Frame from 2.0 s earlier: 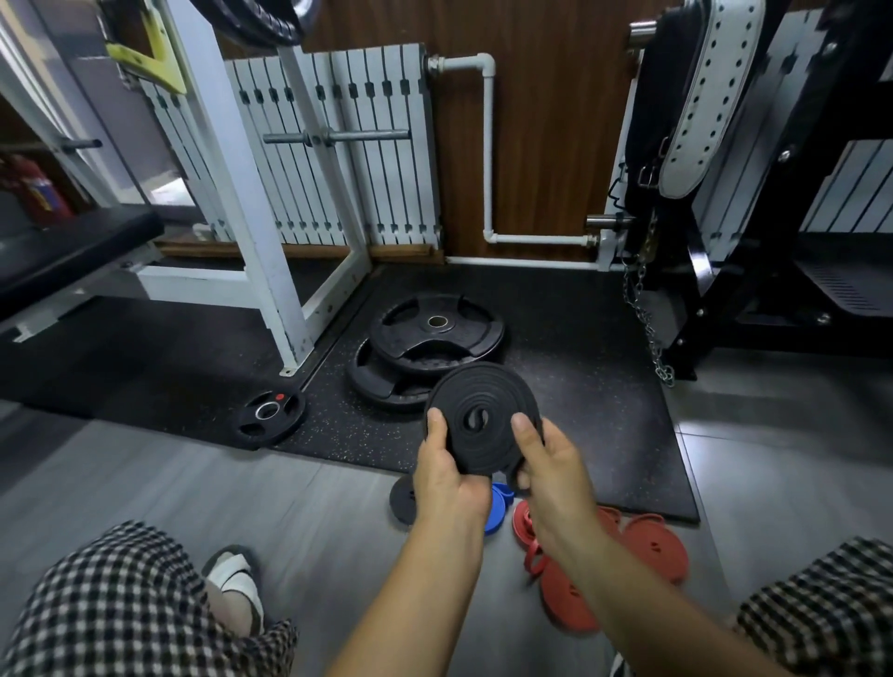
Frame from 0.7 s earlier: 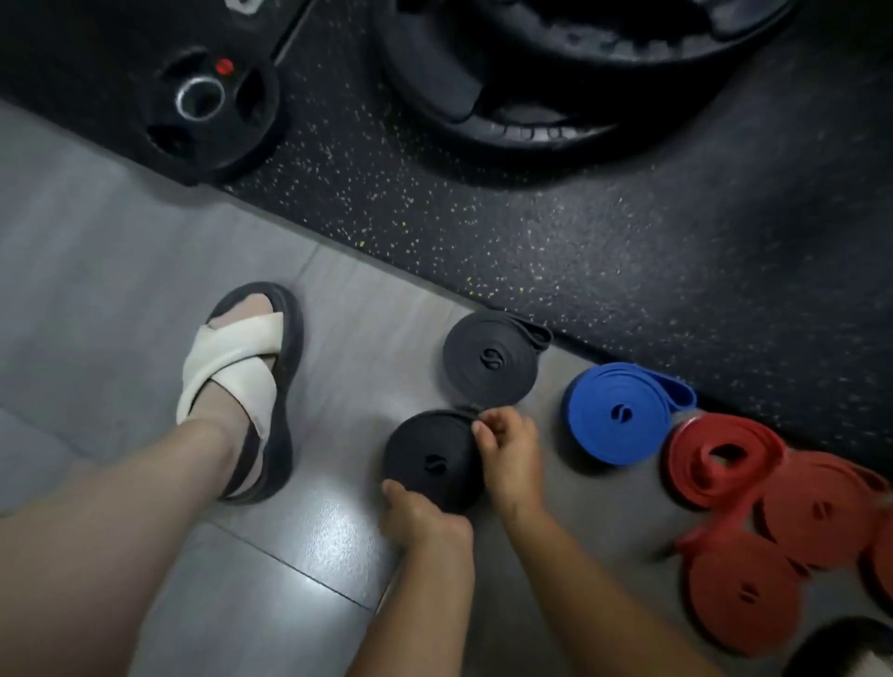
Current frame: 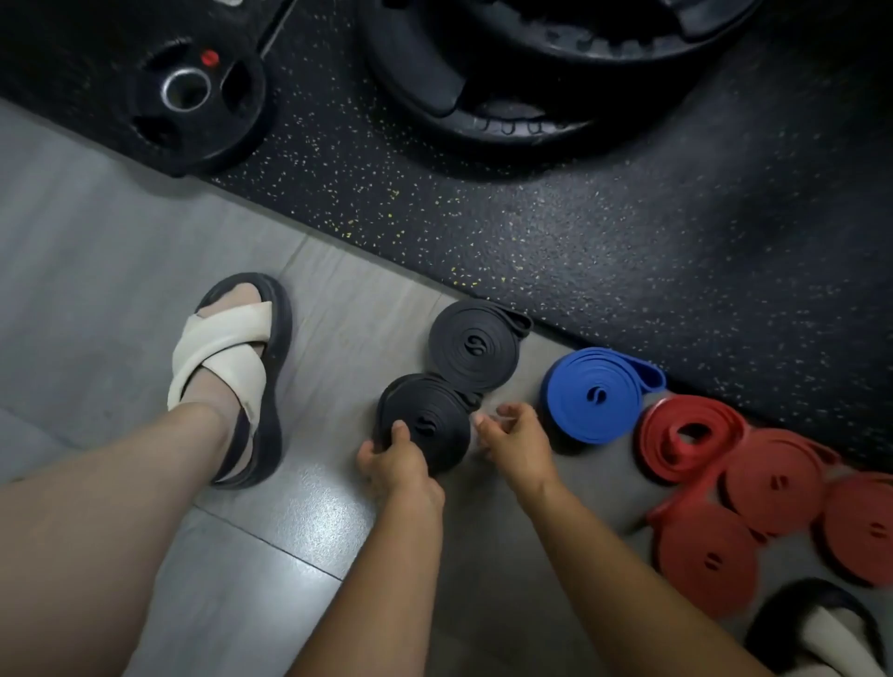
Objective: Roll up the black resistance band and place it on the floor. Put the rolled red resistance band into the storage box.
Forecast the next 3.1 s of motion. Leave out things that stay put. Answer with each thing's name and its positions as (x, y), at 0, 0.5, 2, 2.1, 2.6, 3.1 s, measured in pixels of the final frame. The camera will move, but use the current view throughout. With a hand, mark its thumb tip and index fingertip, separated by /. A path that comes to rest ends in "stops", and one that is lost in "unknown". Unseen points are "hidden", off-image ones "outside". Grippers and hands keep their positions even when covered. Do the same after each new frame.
knotted rolled red resistance band: (691, 437) (691, 437) (701, 439) (702, 440) (705, 438) (715, 443)
left hand: (399, 422)/(378, 434) (545, 507)/(519, 511) (673, 454)/(638, 441) (684, 447)/(662, 445) (681, 428)/(695, 445) (679, 442)/(686, 441)
right hand: (474, 412)/(490, 408) (589, 619)/(603, 646) (694, 478)/(714, 481) (688, 473)/(702, 475) (688, 472)/(696, 467) (723, 465)/(738, 463)

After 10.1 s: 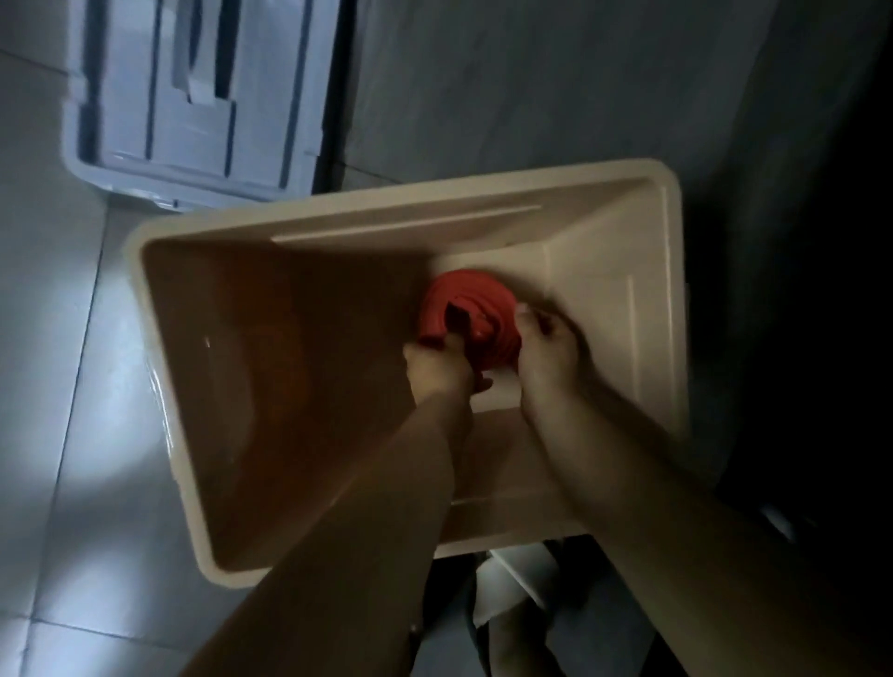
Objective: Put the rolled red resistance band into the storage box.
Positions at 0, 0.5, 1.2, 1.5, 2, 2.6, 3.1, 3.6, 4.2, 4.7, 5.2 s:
knotted rolled red resistance band: (470, 320) (475, 297) (495, 283) stops
left hand: (454, 328)/(432, 340) (462, 317)/(437, 333) (495, 292)/(466, 324) (494, 313)/(465, 347) unknown
right hand: (519, 308)/(517, 310) (523, 284)/(508, 301) (532, 301)/(522, 309) (537, 314)/(517, 314) unknown

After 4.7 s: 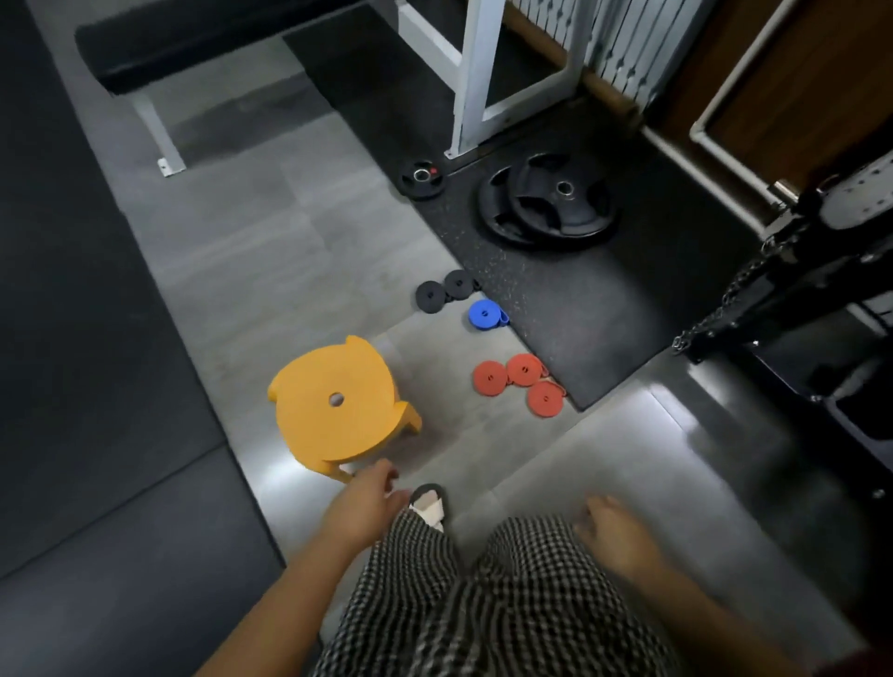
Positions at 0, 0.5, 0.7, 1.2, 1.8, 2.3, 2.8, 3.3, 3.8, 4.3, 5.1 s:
rolled red resistance band: (490, 378) (490, 378) (490, 378) (490, 378) (490, 379) (490, 383) (502, 368) (524, 318) (585, 429) outside hidden
left hand: (407, 486)/(396, 474) (410, 371)/(396, 367) (460, 346)/(448, 338) (485, 370)/(474, 369) (482, 372)/(474, 371) (479, 378)/(474, 380) (489, 360)/(491, 362) (506, 306)/(513, 304) (573, 397)/(587, 398) outside outside
right hand: (573, 518)/(577, 505) (555, 392)/(558, 385) (553, 393)/(557, 396) (516, 385)/(512, 388) (507, 382)/(509, 382) (508, 384)/(511, 385) (525, 369)/(528, 371) (549, 327)/(553, 315) (602, 473)/(618, 470) outside unknown

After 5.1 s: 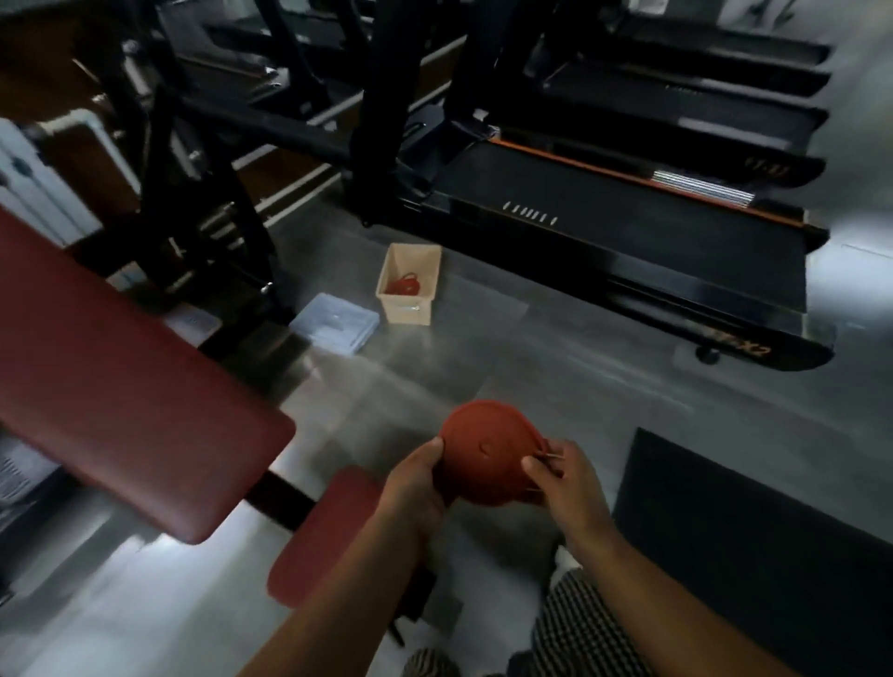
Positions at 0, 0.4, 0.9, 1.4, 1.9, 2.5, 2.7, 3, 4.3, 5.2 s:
rolled red resistance band: (488, 451) (553, 312) (486, 209) (478, 162) (432, 195) (417, 251) (410, 271) (409, 286) stops
left hand: (444, 443)/(454, 442) (518, 312)/(527, 311) (464, 210)/(471, 207) (460, 175)/(467, 172) (421, 201)/(423, 207) (411, 259)/(408, 262) (407, 279)/(405, 276) (406, 293)/(402, 297) (409, 280)/(400, 289) (441, 240)/(430, 250)
right hand: (521, 459)/(531, 448) (576, 318)/(578, 315) (503, 214)/(506, 213) (490, 161)/(489, 157) (441, 190)/(438, 191) (422, 244)/(421, 246) (415, 266)/(411, 265) (414, 279)/(410, 275) (414, 275)/(403, 262) (448, 207)/(442, 212)

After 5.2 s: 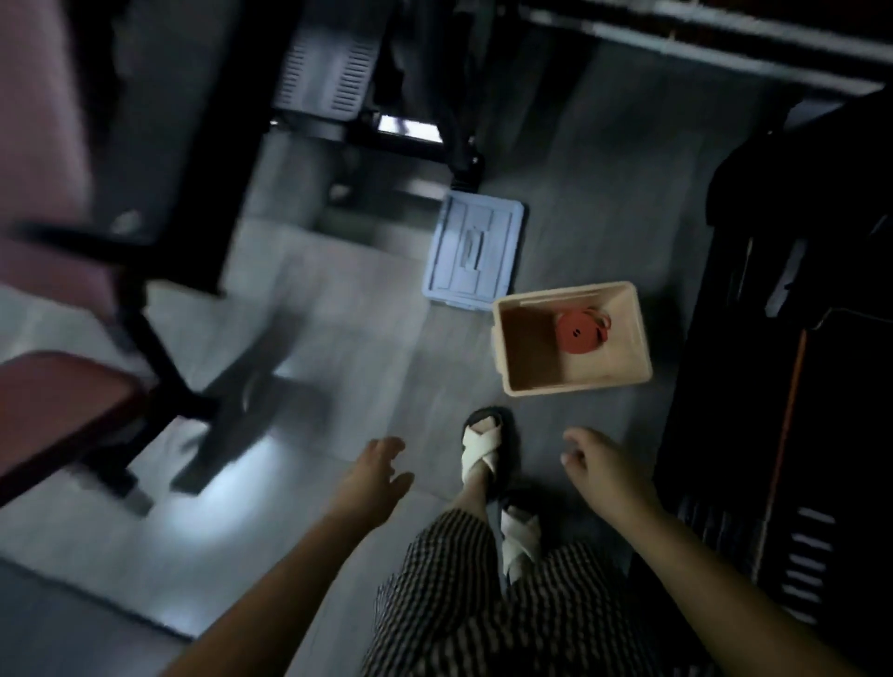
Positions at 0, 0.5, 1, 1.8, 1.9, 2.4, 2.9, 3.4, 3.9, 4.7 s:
left hand: (412, 468)/(403, 439) outside outside outside outside outside outside outside outside outside/(4, 245)
right hand: (561, 451)/(562, 429) (319, 653)/(331, 605) outside outside outside outside outside outside outside (3, 223)/(17, 219)

